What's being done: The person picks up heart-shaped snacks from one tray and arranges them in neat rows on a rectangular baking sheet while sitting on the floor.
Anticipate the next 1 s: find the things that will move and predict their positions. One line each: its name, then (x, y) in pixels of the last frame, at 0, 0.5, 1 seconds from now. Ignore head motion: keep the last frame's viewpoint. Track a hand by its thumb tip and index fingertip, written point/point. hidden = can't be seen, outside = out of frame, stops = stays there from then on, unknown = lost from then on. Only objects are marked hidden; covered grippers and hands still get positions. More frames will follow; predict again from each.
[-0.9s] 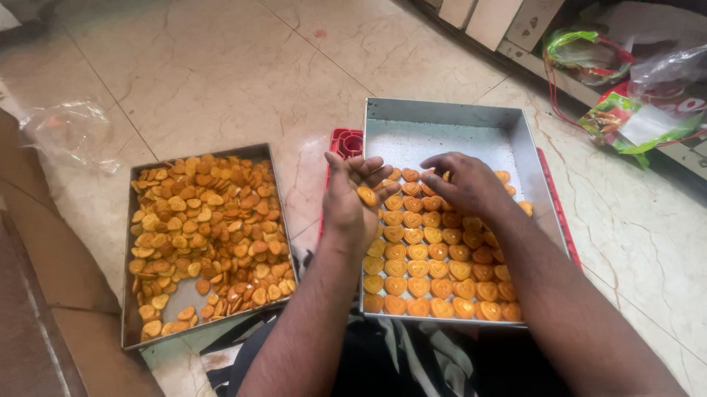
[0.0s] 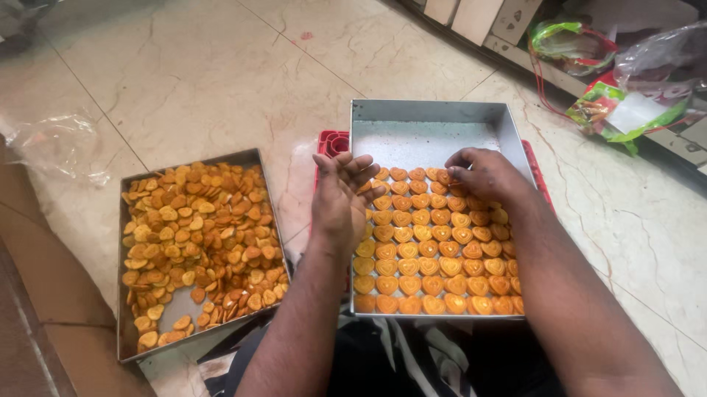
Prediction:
left hand: (314, 159)/(352, 154) (316, 159)/(352, 154) (304, 148)/(328, 158)
right hand: (450, 169)/(451, 164) (446, 183)/(445, 178) (445, 179)/(444, 174)

